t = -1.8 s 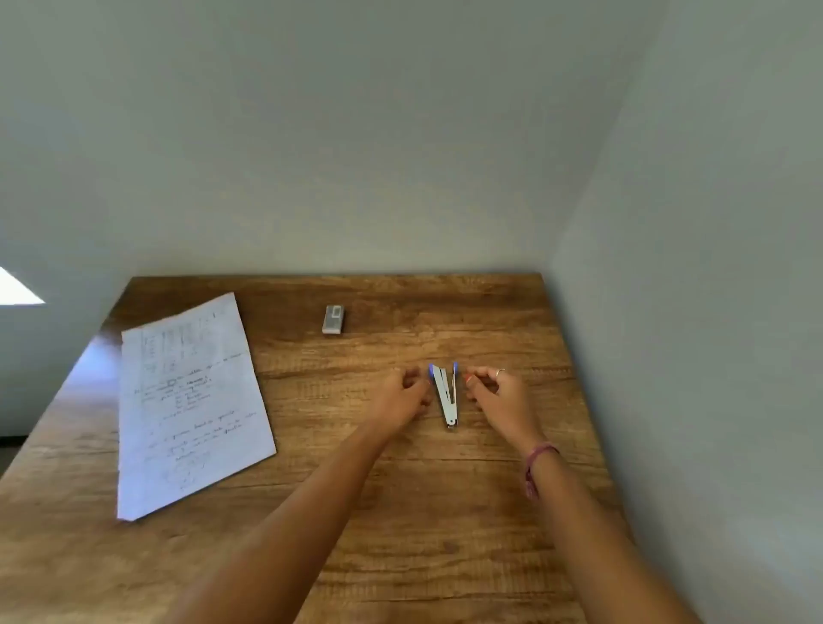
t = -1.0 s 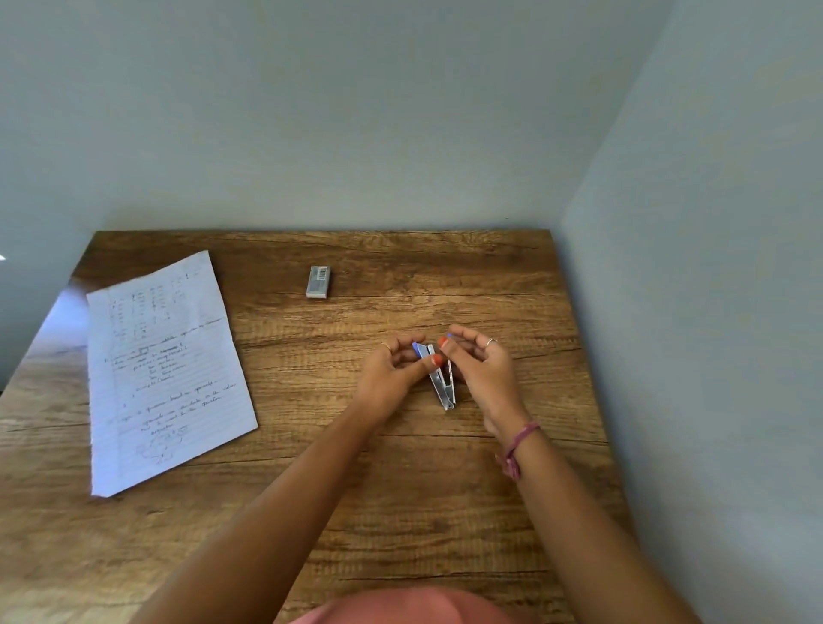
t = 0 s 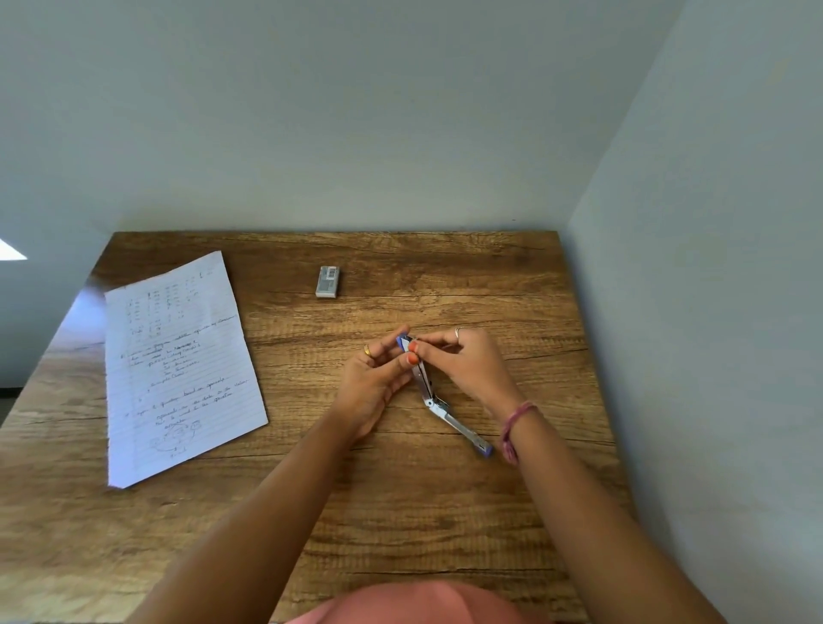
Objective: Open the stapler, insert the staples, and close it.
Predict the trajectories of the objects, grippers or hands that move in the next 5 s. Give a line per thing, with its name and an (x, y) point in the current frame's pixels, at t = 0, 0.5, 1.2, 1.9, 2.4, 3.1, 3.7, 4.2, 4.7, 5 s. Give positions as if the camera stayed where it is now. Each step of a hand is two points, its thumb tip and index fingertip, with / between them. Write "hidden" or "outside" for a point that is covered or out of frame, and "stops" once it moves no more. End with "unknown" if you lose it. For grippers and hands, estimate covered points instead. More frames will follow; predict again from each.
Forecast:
silver stapler with blue tips: (433, 403) (437, 398) (438, 394) (418, 395) (413, 402) (374, 410) (346, 395) (361, 407) stops
left hand: (415, 361)/(415, 329) (410, 361)/(412, 340) (407, 352)/(409, 335) (383, 390)/(365, 371) (397, 416)/(368, 406) (342, 359)/(368, 354) (349, 341)/(372, 354) (367, 350)/(392, 358) (374, 362)/(395, 362) (372, 368)/(390, 364)
right hand: (413, 346)/(415, 337) (406, 353)/(419, 348) (432, 361)/(433, 353) (506, 373)/(519, 361) (430, 380)/(420, 376) (363, 366)/(349, 355) (376, 342)/(375, 351) (372, 332)/(359, 330) (385, 336)/(364, 330) (379, 346)/(361, 338)

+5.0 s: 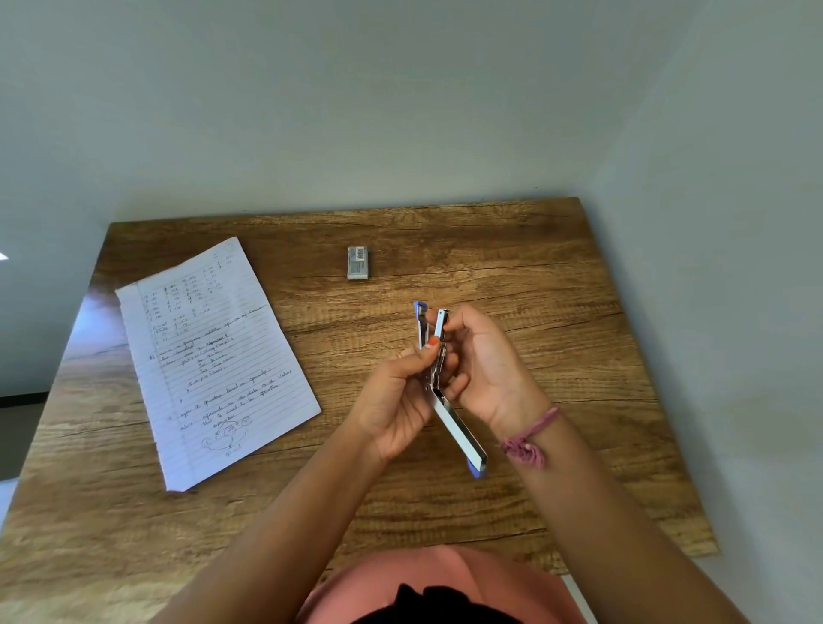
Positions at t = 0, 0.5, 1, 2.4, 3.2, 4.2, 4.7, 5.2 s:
right hand: (441, 326)/(421, 319) (433, 351)/(428, 352) (429, 353)/(432, 354) (425, 347)/(429, 343) (431, 326)/(428, 335) (436, 345)/(432, 347) (433, 359)/(420, 348) (438, 359)/(419, 346)

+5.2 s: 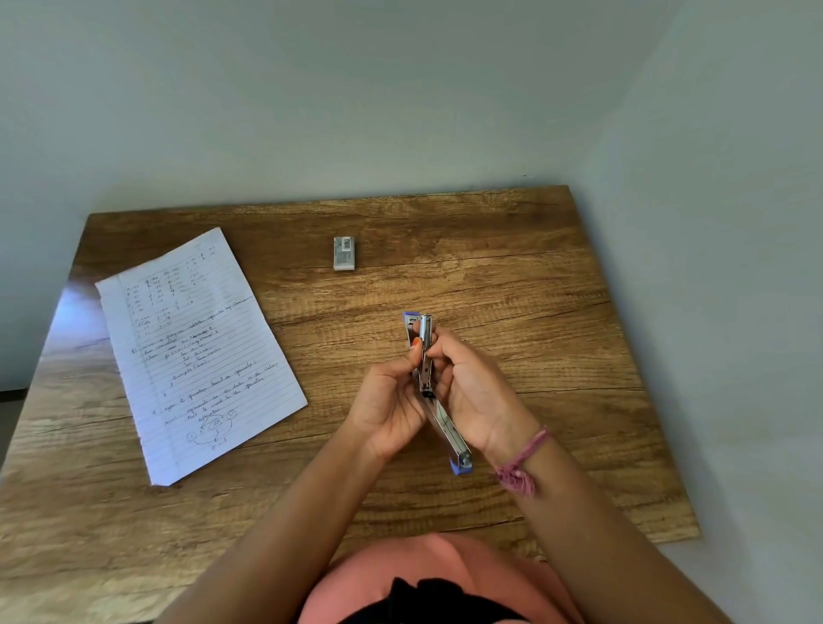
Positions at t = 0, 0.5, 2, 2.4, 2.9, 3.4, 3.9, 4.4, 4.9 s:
silver stapler with blue tips: (428, 395) (427, 391) (407, 378) (409, 383) (412, 388) (397, 384) stops
left hand: (425, 348)/(448, 341) (424, 344)/(446, 336) (404, 332)/(426, 327) (411, 333)/(432, 335) (425, 343)/(443, 347) (411, 356)/(425, 353) stops
right hand: (424, 350)/(405, 337) (422, 331)/(408, 329) (411, 368)/(407, 334) (425, 388)/(426, 334) (443, 332)/(432, 315) (456, 338)/(454, 301) (455, 349)/(439, 303) (454, 352)/(437, 307) (456, 351)/(444, 304)

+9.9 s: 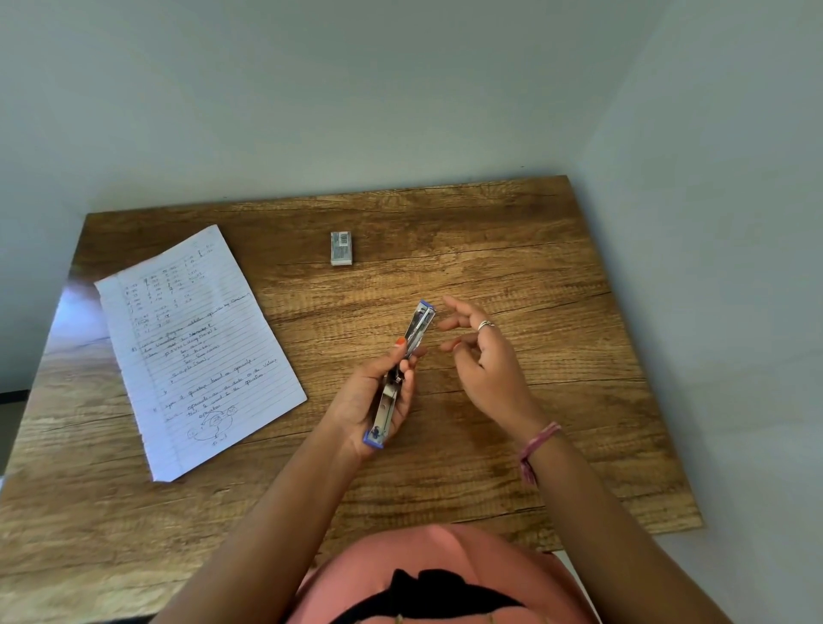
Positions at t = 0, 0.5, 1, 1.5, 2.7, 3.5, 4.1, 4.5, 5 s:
silver stapler with blue tips: (395, 374) (395, 375) (395, 374) (393, 374) (395, 375) (393, 374) (395, 374) (389, 368) (362, 321)
left hand: (410, 346)/(431, 350) (408, 345)/(427, 348) (406, 347)/(425, 350) (409, 348)/(438, 361) (413, 353)/(446, 355) (411, 349)/(446, 353) (408, 347)/(442, 346) (401, 339)/(412, 344) (385, 320)/(376, 285)

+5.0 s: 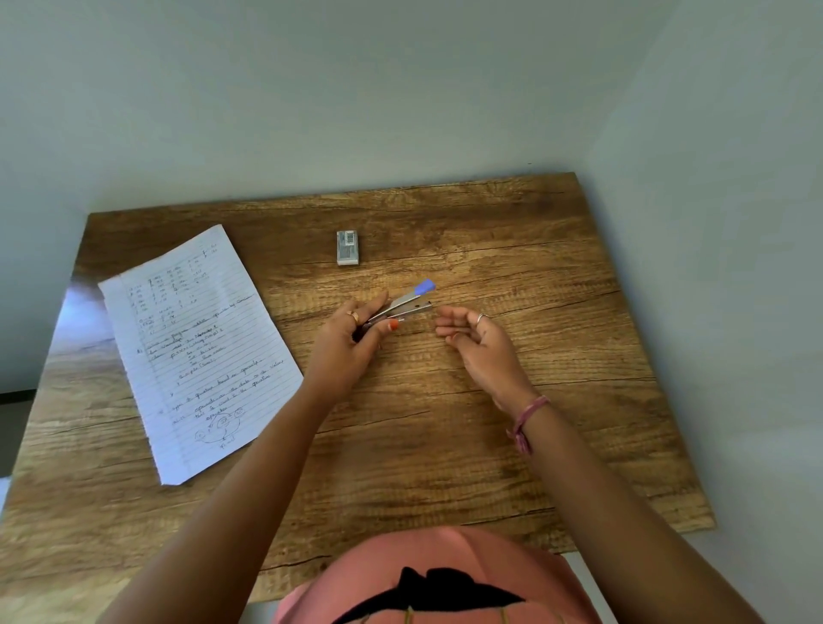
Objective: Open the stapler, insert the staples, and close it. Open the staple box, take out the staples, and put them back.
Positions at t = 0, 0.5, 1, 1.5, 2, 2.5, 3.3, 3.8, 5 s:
silver stapler with blue tips: (370, 322) (359, 325) (366, 344) (375, 328) (393, 314) stops
small grey staple box: (347, 247) (347, 247) (347, 247) (347, 247) (347, 247) (347, 247) (347, 250) (324, 255) (376, 367)
left hand: (394, 321)/(384, 285) (371, 311)/(374, 309) (369, 326)/(382, 326) (356, 340)/(378, 321) (350, 322)/(359, 297) (349, 323)/(344, 275) (349, 266)/(340, 226) (339, 279)/(321, 234) (381, 392)/(367, 352)
right hand: (454, 335)/(437, 311) (447, 335)/(433, 313) (418, 319)/(416, 283) (428, 318)/(412, 299) (439, 319)/(433, 295) (439, 321)/(436, 290) (420, 265)/(410, 251) (385, 267)/(376, 250) (386, 365)/(387, 357)

